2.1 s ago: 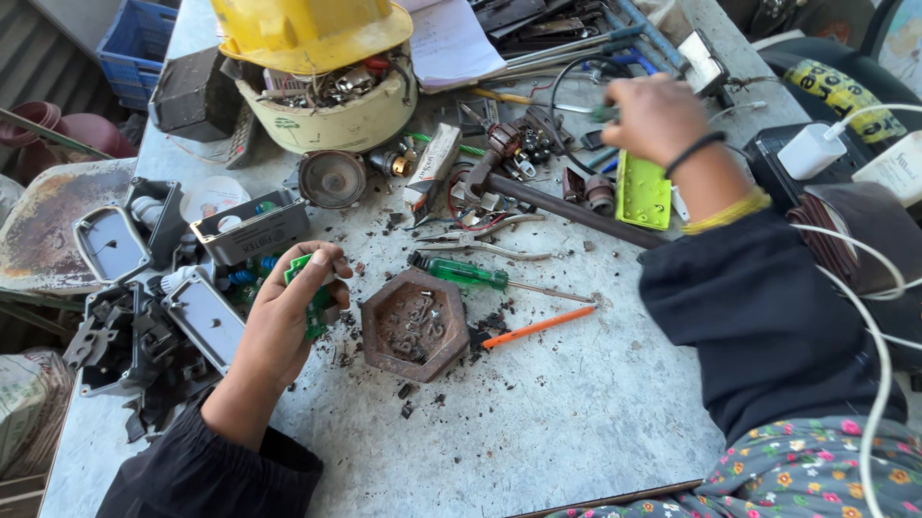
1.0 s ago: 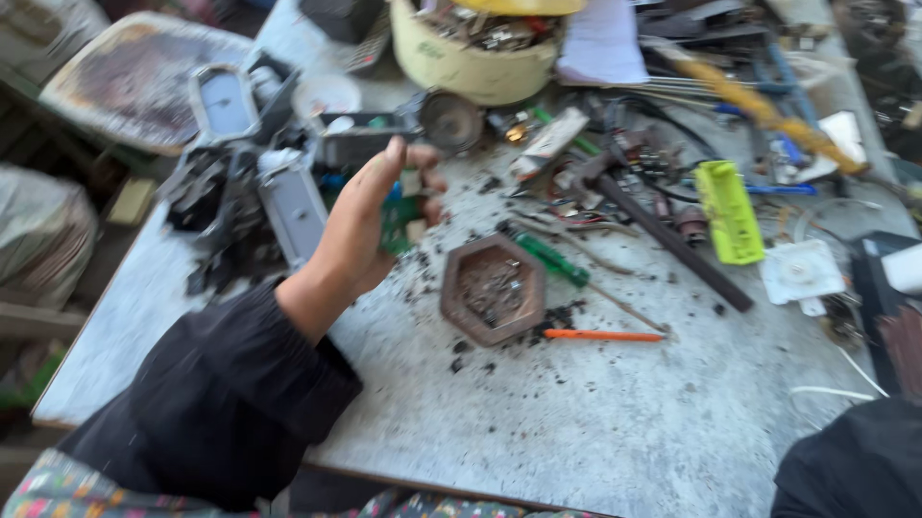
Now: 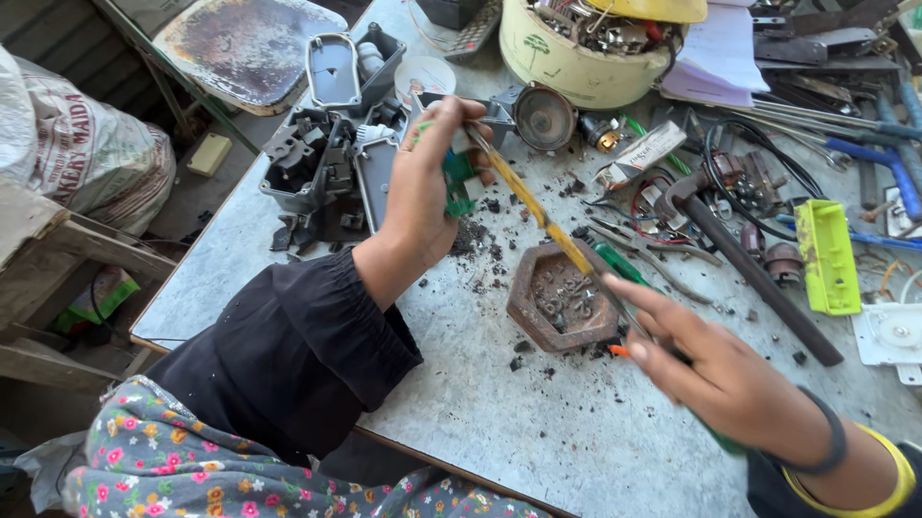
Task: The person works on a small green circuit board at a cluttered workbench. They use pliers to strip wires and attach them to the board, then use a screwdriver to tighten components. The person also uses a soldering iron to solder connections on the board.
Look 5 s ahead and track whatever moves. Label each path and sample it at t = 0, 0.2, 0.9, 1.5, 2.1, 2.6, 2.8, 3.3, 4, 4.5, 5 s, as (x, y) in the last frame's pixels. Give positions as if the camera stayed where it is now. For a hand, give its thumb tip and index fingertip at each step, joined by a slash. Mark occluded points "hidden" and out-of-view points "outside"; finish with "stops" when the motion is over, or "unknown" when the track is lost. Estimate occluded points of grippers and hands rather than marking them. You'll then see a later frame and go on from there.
small green circuit board: (455, 176) (447, 166) (476, 174) (490, 175) (494, 178) (493, 185) (482, 182) (455, 174) stops
long screwdriver with yellow-taped shaft and green handle: (591, 273) (593, 310) (603, 321) (600, 319) (602, 321) (601, 320) (599, 327) (603, 323) (598, 333) stops
left hand: (443, 104)/(470, 115) (407, 94)/(450, 107) (469, 115)/(512, 140) (487, 128)/(518, 153) (494, 130)/(520, 155) (496, 136)/(526, 155) (504, 149)/(538, 169) (407, 99)/(467, 124) (408, 104)/(450, 126) (413, 102)/(454, 127) (416, 102)/(455, 127)
right hand: (635, 357)/(622, 290) (654, 397)/(623, 324) (656, 387)/(632, 332) (656, 384)/(628, 327) (655, 382)/(625, 323) (649, 381)/(621, 320) (653, 389)/(625, 330) (647, 390)/(626, 333) (645, 390)/(622, 339) stops

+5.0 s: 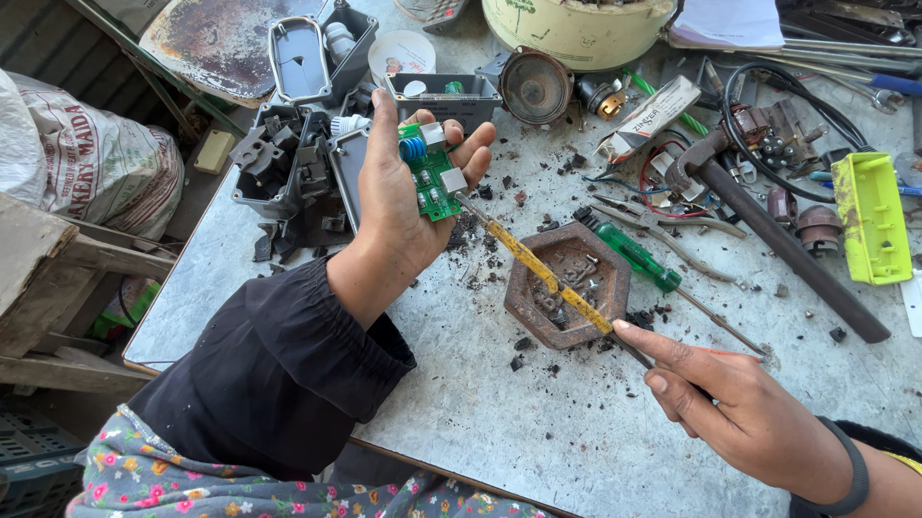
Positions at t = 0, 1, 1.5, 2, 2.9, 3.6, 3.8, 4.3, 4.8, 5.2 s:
small green circuit board: (431, 171) (432, 169) (436, 175) (437, 172) (431, 175) (429, 177) (429, 182) (421, 168) (386, 154) (389, 155)
long screwdriver with yellow-taped shaft and green handle: (601, 324) (601, 321) (593, 315) (588, 318) (583, 320) (585, 325) (587, 320) (584, 303) (583, 270) (567, 278)
left hand: (373, 93)/(423, 115) (384, 99)/(420, 116) (393, 118)/(422, 110) (392, 120)/(422, 109) (387, 122)/(417, 115) (375, 129)/(406, 119) (375, 129)/(406, 120) (367, 121)/(397, 103) (321, 106)/(358, 89) (319, 104)/(361, 87)
right hand: (655, 384)/(628, 329) (650, 381)/(621, 327) (644, 380)/(615, 316) (631, 377)/(605, 323) (627, 385)/(604, 327) (634, 388)/(603, 330) (631, 376)/(604, 327) (630, 370)/(602, 304) (655, 367)/(647, 302) (647, 372)/(632, 306)

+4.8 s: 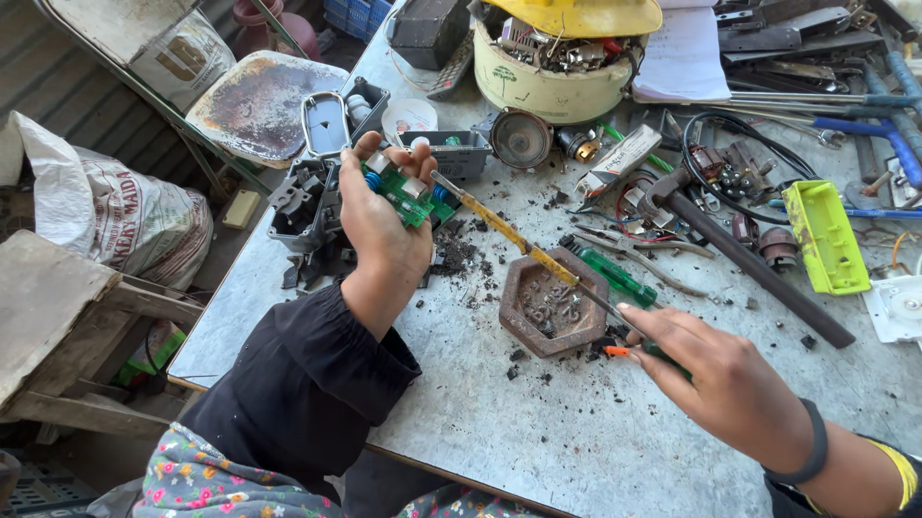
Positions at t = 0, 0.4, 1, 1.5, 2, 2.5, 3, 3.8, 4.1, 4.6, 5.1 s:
small green circuit board: (398, 189) (400, 189) (395, 187) (400, 187) (415, 199) (417, 200) (418, 198) (441, 205) (432, 200) (429, 201) (436, 203)
long screwdriver with yellow-taped shaft and green handle: (571, 279) (557, 286) (559, 290) (558, 286) (577, 276) (567, 317) (576, 281) (572, 310) (574, 310) (583, 284) (583, 285)
left hand: (344, 151)/(374, 137) (343, 149)/(376, 136) (338, 148)/(373, 136) (338, 146)/(376, 137) (359, 167)/(382, 154) (367, 162)/(397, 150) (365, 159)/(396, 147) (404, 159)/(436, 148) (396, 149)/(430, 142) (378, 142)/(445, 136) (387, 144)/(456, 141)
right hand: (641, 362)/(628, 303) (635, 367)/(615, 306) (632, 370)/(612, 309) (632, 366)/(608, 302) (647, 341)/(616, 285) (625, 362)/(590, 328) (641, 350)/(615, 291) (626, 367)/(596, 326) (624, 365)/(593, 323) (645, 347)/(620, 289) (645, 346)/(617, 287)

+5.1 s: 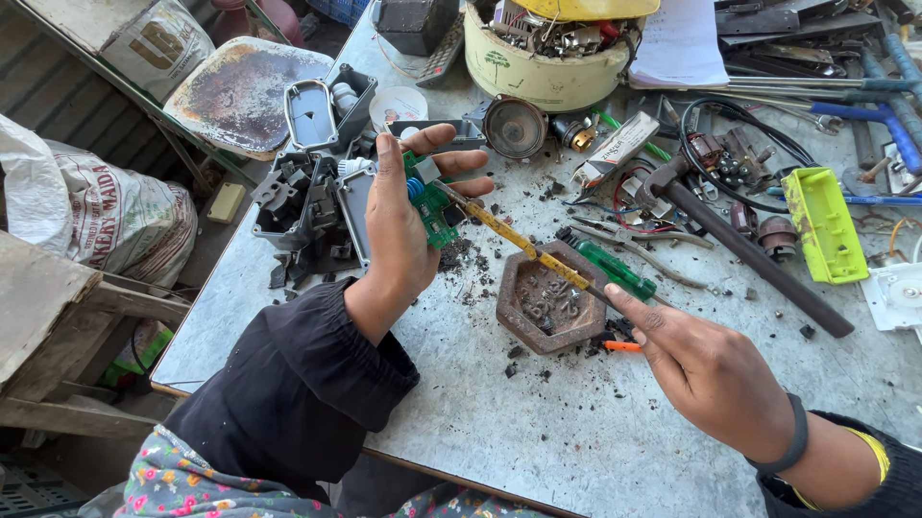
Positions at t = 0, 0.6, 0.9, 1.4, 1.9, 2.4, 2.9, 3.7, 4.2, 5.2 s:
small green circuit board: (429, 200) (428, 201) (429, 202) (431, 204) (432, 205) (432, 206) (433, 207) (435, 207) (431, 209) (439, 220)
left hand: (378, 138)/(449, 135) (374, 140)/(446, 137) (374, 144)/(443, 140) (374, 145)/(443, 142) (373, 144)/(443, 142) (375, 147)/(445, 143) (379, 146)/(446, 146) (380, 154)/(442, 151) (369, 167)/(427, 138) (377, 177)/(440, 144)

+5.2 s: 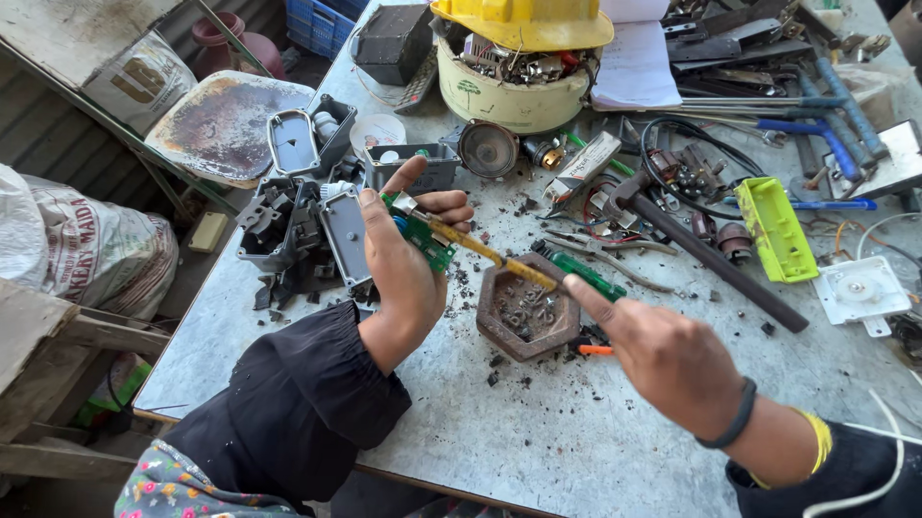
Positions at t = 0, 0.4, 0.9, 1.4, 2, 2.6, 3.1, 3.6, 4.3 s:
small green circuit board: (419, 235) (469, 252) (428, 225) (427, 224) (405, 208) (435, 218) (401, 203) (402, 194) (407, 196)
long screwdriver with yellow-taped shaft and green handle: (547, 283) (555, 275) (558, 286) (554, 291) (548, 307) (575, 295) (573, 293) (570, 289) (575, 282)
left hand: (358, 196)/(417, 164) (424, 205)/(494, 191) (369, 186)/(430, 172) (380, 182)/(417, 164) (428, 195)/(415, 154) (421, 187)/(430, 143) (363, 164)/(384, 140) (411, 173)/(395, 123) (419, 183)/(406, 122)
right hand: (610, 334)/(581, 276) (600, 339)/(575, 295) (612, 337)/(586, 285) (607, 341)/(579, 289) (592, 357)/(559, 331) (630, 342)/(593, 317) (616, 341)/(594, 294) (617, 332)/(587, 304) (624, 334)/(606, 289)

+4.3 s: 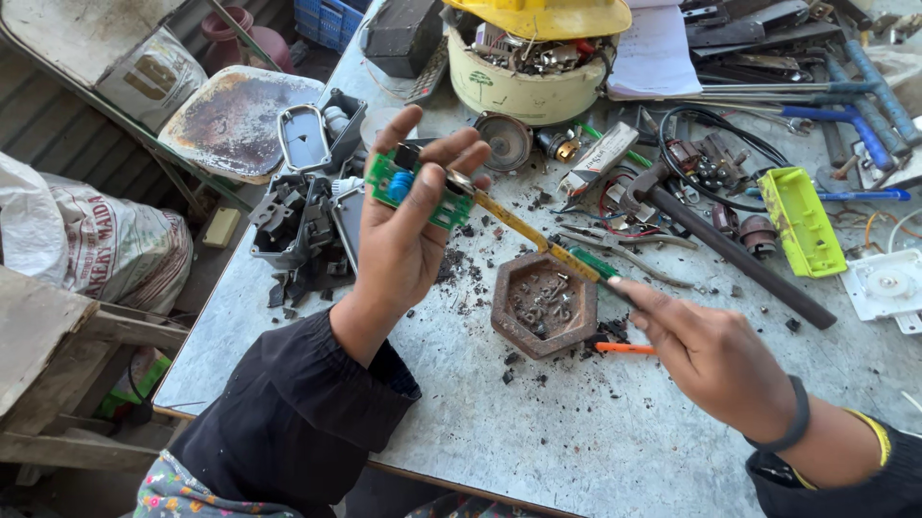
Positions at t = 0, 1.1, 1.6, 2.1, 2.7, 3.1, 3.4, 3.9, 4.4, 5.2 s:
small green circuit board: (418, 190) (430, 208) (409, 202) (414, 207) (418, 219) (416, 238) (416, 215) (488, 258) (617, 313) (575, 301)
long screwdriver with yellow-taped shaft and green handle: (591, 275) (606, 284) (581, 306) (573, 309) (573, 311) (573, 305) (579, 288) (614, 303) (605, 287) (605, 287)
left hand: (430, 177)/(416, 114) (472, 216)/(461, 136) (375, 155)/(422, 129) (356, 152)/(413, 162) (373, 171)/(418, 189) (423, 195)/(459, 211) (362, 165)/(407, 192) (456, 186)/(494, 220) (618, 255)/(630, 285) (619, 286)/(610, 287)
right hand: (642, 327)/(622, 281) (644, 330)/(612, 310) (627, 344)/(597, 311) (617, 345)/(586, 322) (617, 346)/(583, 323) (613, 349)/(586, 323) (626, 336)/(603, 301) (620, 344)/(617, 295) (631, 353)/(637, 334) (635, 325)/(613, 322)

